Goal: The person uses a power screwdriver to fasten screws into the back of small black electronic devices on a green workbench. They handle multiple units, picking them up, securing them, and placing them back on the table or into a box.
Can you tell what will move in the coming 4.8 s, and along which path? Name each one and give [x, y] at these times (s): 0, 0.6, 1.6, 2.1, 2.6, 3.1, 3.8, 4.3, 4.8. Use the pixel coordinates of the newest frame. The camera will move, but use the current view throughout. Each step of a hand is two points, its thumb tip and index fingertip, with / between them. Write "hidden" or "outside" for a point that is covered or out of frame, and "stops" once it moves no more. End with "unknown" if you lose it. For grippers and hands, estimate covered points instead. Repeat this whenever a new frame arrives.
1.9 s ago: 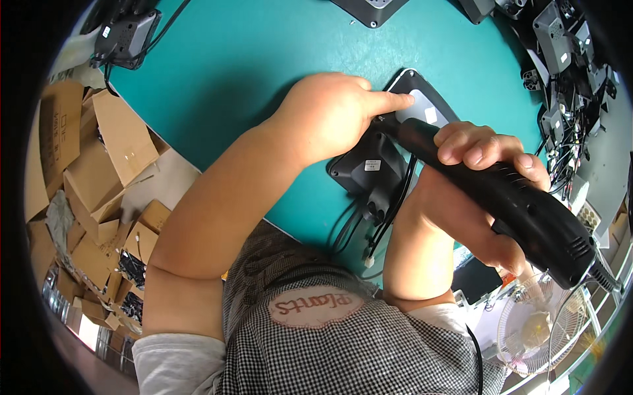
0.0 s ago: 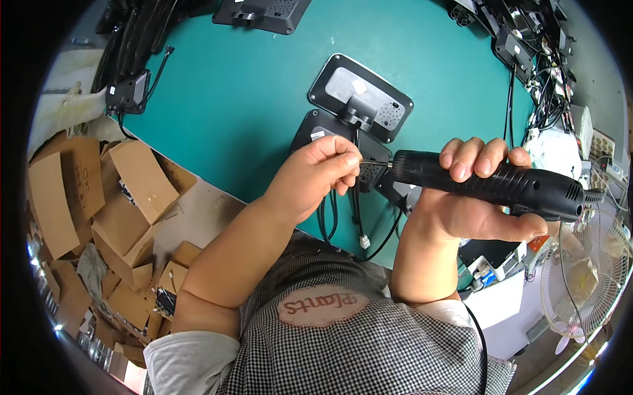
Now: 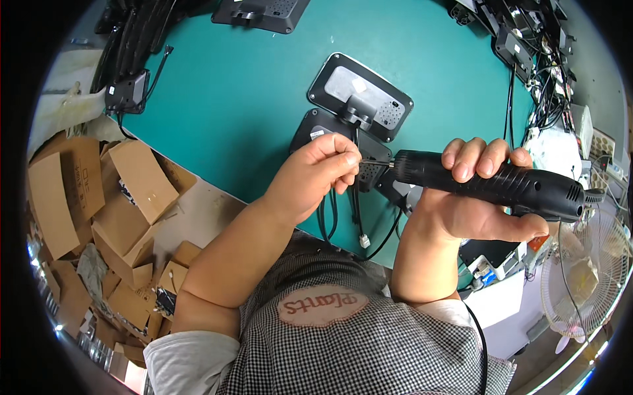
black power screwdriver: [487, 183] [488, 202] [469, 205] [460, 196] [477, 196] [460, 195] [471, 197] [476, 207] [464, 235]
handful of small silver screws: hidden hidden hidden hidden [321, 162] [343, 184] hidden hidden hidden
left hand: [351, 157]/[356, 160] [363, 165]/[375, 172] [346, 152]/[341, 132] [345, 149]/[341, 131] [314, 130]/[344, 132] [335, 148]/[370, 143] [344, 174]/[346, 178] [356, 178]/[354, 186] [362, 172]/[365, 155]
right hand: [539, 242]/[528, 150] [536, 264]/[536, 174] [474, 265]/[489, 184] [453, 253]/[466, 166] [523, 252]/[517, 172] [509, 248]/[496, 163] [527, 247]/[516, 167] [529, 253]/[520, 181] [500, 294]/[499, 220]

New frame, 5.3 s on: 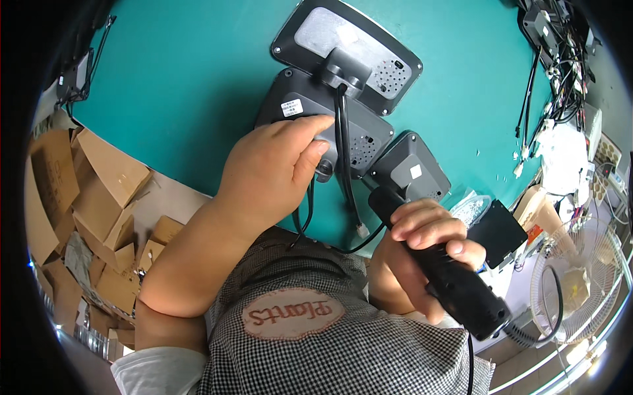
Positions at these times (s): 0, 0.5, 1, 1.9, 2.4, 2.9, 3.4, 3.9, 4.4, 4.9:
black power screwdriver: [437, 259] [443, 251] [478, 252] [481, 232] [485, 226] [427, 140] [307, 133] [446, 210] [414, 238] [443, 244]
left hand: [325, 141]/[328, 120] [319, 136]/[328, 120] [268, 134]/[347, 138] [299, 172]/[313, 171] [311, 171]/[320, 184] [291, 142]/[280, 101] [292, 148]/[281, 101] [174, 109]/[268, 86] [224, 163]/[288, 133] [273, 175]/[287, 190]
right hand: [427, 328]/[462, 248] [439, 310]/[463, 231] [526, 332]/[545, 238] [540, 318]/[556, 220] [548, 320]/[566, 215] [468, 318]/[498, 69] [315, 301]/[336, 12] [518, 365]/[587, 179] [505, 355]/[505, 231] [522, 346]/[557, 236]

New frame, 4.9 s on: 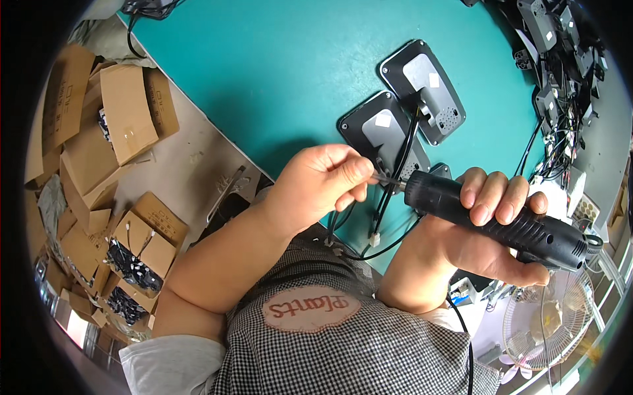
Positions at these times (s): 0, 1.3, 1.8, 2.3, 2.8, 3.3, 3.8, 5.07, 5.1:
black power screwdriver: [494, 217] [401, 206] [418, 200] [421, 193] [421, 190] [403, 200] [452, 184] [539, 256] [539, 255]
left hand: [367, 161]/[370, 178] [365, 170]/[373, 143] [361, 178]/[377, 134] [360, 178]/[376, 135] [359, 178]/[374, 138] [355, 183]/[353, 175] [352, 173]/[356, 159] [422, 197]/[425, 199] [415, 198]/[418, 204]
right hand: [540, 289]/[553, 197] [382, 302]/[420, 177] [402, 309]/[452, 180] [406, 299]/[452, 165] [408, 294]/[446, 163] [375, 270]/[401, 164] [424, 238]/[442, 133] [555, 305]/[579, 243] [556, 304]/[580, 242]

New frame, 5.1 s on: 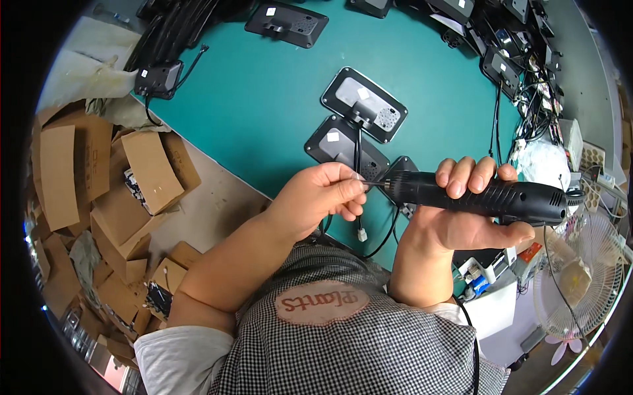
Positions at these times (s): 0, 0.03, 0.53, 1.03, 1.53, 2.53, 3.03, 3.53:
black power screwdriver: [475, 196] [474, 195] [471, 179] [469, 174] [459, 157] [385, 86] [352, 80] [335, 107]
black electronic device with cables: [158, 79] [158, 79] [158, 79] [158, 79] [160, 81] [277, 120] stops
left hand: [354, 178]/[364, 181] [353, 181]/[360, 187] [343, 163]/[359, 166] [350, 171]/[356, 183] [155, 82]/[135, 73] [287, 142]/[292, 113] stops
right hand: [527, 244]/[512, 166] [528, 242]/[513, 165] [526, 222]/[504, 149] [525, 213]/[500, 140] [518, 186]/[482, 121] [410, 110]/[389, 59] [338, 103]/[348, 57] [289, 114]/[319, 75]

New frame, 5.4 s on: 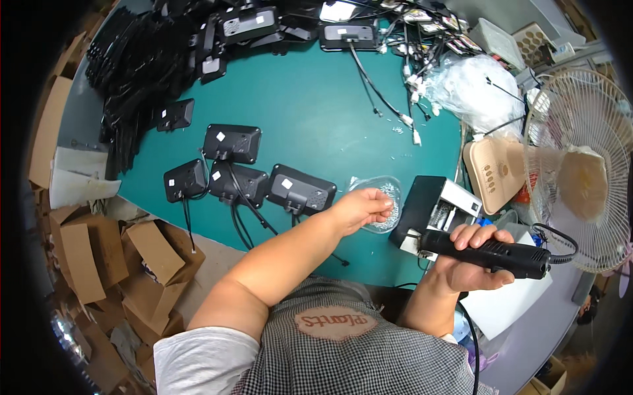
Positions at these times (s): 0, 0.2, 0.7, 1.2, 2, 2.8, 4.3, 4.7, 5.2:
black power screwdriver: [485, 253] [459, 249] [210, 180] [182, 168] [175, 182] [175, 163] [166, 162] [157, 159] [142, 154]
black electronic device with cables: [301, 190] [301, 190] [301, 190] [301, 190] [204, 183] [177, 180] [177, 180] [177, 180] [197, 177]
left hand: [388, 200]/[388, 204] [354, 205]/[359, 212] [204, 210]/[211, 218] [181, 208]/[186, 214] [186, 188]/[182, 175] [155, 187]/[174, 178] [170, 194]/[174, 198] [167, 191]/[170, 183] [190, 192]/[177, 178]
right hand: [510, 287]/[502, 232] [500, 291]/[489, 222] [223, 196]/[203, 144] [179, 161]/[168, 135] [172, 209]/[172, 163] [164, 165]/[157, 133] [157, 157]/[149, 134] [148, 158]/[141, 133] [136, 168]/[146, 136]

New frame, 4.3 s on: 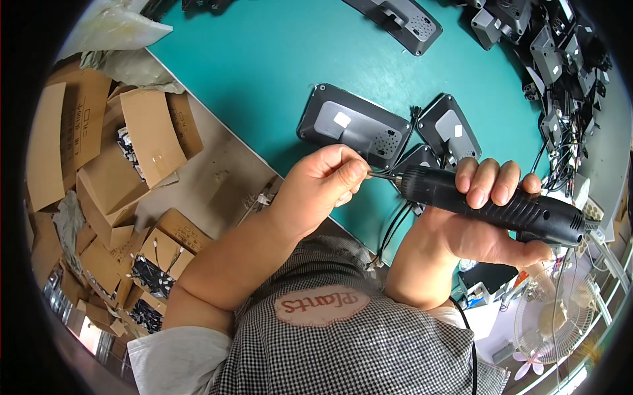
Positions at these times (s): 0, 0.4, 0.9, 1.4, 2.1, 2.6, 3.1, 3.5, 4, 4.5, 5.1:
black power screwdriver: [492, 202] [487, 184] [455, 113] [416, 112] [481, 117] [509, 151] [499, 137] [500, 156] [497, 159] [484, 150] [432, 123]
black electronic device with cables: [355, 126] [355, 126] [369, 129] [367, 128] [373, 132] [374, 129] [374, 129] [374, 129] [374, 129] [374, 129] [368, 129]
left hand: [361, 166]/[364, 176] [341, 142]/[340, 121] [348, 145]/[330, 103] [348, 149]/[331, 104] [340, 134]/[329, 107] [358, 113]/[369, 111] [356, 111]/[368, 108] [371, 116]/[380, 119] [367, 133]/[366, 138] [343, 120]/[348, 112] [342, 137]/[329, 101]
right hand: [543, 266]/[544, 178] [542, 258]/[542, 151] [472, 179]/[463, 69] [392, 173]/[401, 63] [533, 188]/[508, 94] [546, 217]/[535, 126] [547, 193]/[530, 117] [551, 217]/[541, 139] [553, 216]/[541, 133] [544, 227]/[531, 115] [411, 197]/[415, 65]

